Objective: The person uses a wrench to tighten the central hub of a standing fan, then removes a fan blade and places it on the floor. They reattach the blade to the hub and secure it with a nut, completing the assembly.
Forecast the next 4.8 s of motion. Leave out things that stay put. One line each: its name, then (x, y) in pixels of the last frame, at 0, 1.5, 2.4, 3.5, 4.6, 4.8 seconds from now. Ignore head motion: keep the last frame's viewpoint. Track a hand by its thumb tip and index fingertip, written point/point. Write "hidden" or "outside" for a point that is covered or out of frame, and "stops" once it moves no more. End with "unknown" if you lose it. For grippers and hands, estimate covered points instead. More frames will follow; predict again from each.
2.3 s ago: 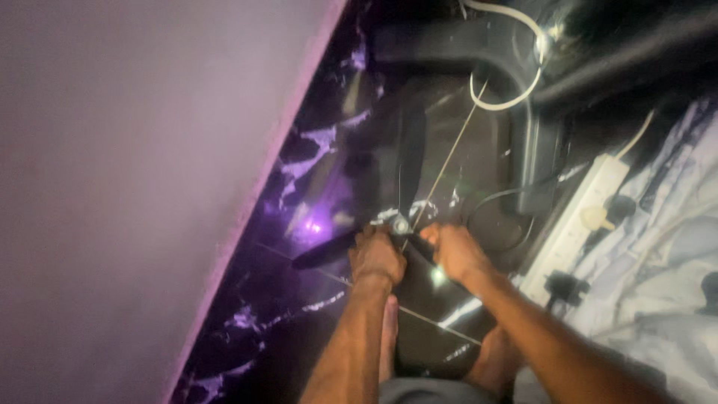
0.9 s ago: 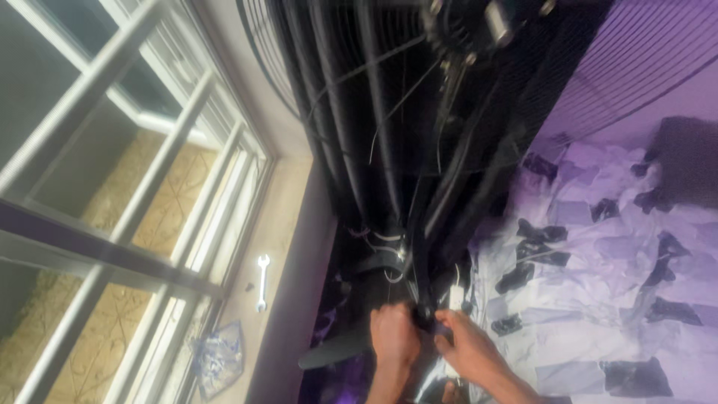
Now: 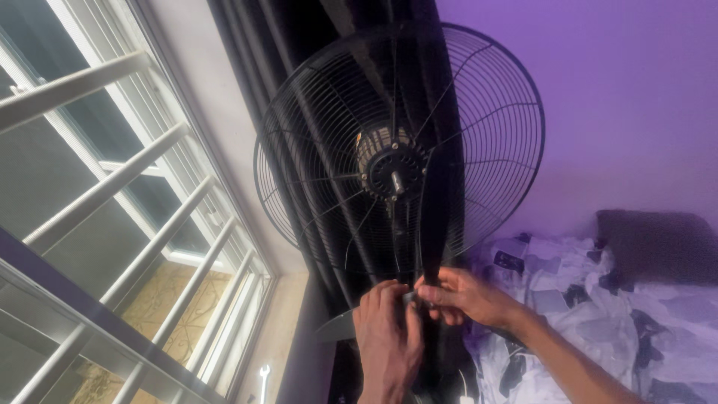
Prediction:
black three-blade fan propeller: (413, 299) (461, 250) (402, 225) (405, 209) (400, 197) (404, 201)
left hand: (411, 303)/(402, 286) (458, 302)/(443, 297) (376, 209)/(384, 218) (401, 214)/(395, 200) (394, 199)/(391, 186) (395, 201)/(391, 189)
right hand: (422, 288)/(416, 291) (464, 243)/(446, 240) (418, 232)/(414, 221) (414, 217)/(417, 205) (410, 205)/(412, 198) (413, 208)/(417, 201)

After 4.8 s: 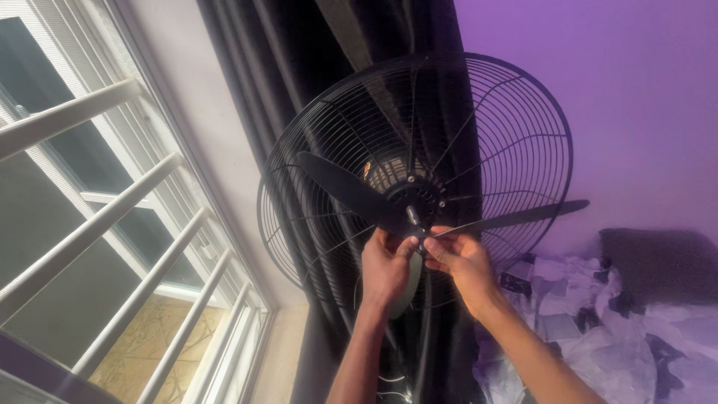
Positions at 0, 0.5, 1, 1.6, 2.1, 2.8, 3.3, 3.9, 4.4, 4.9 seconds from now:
right hand: (431, 242)/(432, 231) (429, 241)/(430, 231) (427, 240)/(429, 229) (427, 237)/(429, 227) (426, 239)/(426, 223) (426, 240)/(422, 224) (430, 237)/(425, 223) (430, 236)/(424, 220) (430, 230)/(424, 217) (428, 230)/(426, 213)

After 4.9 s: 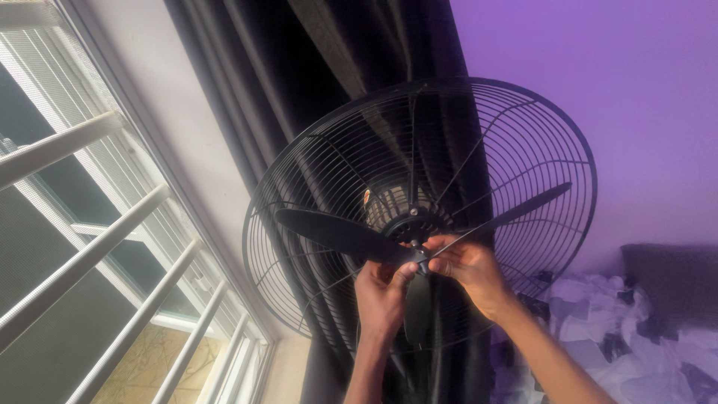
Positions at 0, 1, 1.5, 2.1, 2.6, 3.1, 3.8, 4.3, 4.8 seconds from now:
left hand: (414, 262)/(404, 251) (413, 261)/(402, 252) (414, 261)/(403, 249) (410, 276)/(395, 262) (401, 290)/(387, 274) (364, 316)/(362, 303) outside outside outside
right hand: (433, 263)/(431, 242) (433, 262)/(437, 239) (431, 261)/(436, 236) (458, 258)/(450, 253) (489, 269)/(458, 283) (464, 279)/(440, 296) outside outside outside

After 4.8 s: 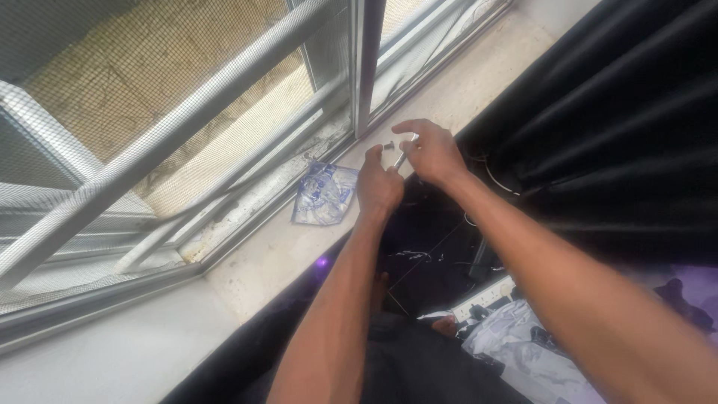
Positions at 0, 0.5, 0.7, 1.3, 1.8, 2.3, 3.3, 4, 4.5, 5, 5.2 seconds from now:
small metal bolt: (388, 146) (414, 132) (425, 126) outside hidden hidden hidden hidden hidden hidden hidden
left hand: (391, 168)/(376, 146) (387, 175)/(370, 145) (395, 159)/(385, 139) outside outside outside unknown
right hand: (405, 146)/(398, 131) (396, 150)/(392, 145) (428, 135)/(428, 125) outside unknown

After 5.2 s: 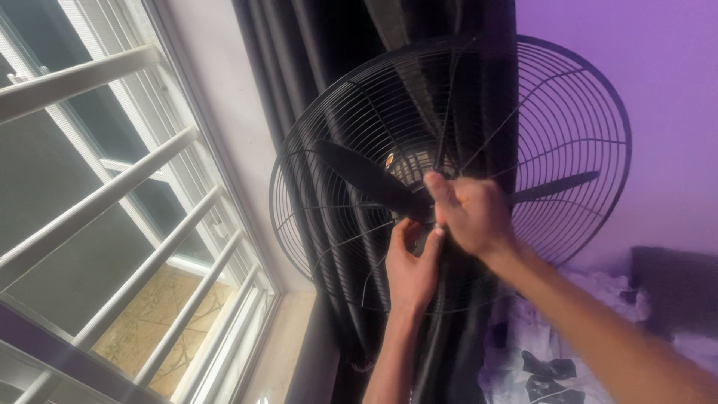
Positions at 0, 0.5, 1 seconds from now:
left hand: (438, 231)/(412, 219) (350, 328)/(347, 316) outside
right hand: (429, 183)/(442, 218) (351, 310)/(370, 338) (304, 393)/outside

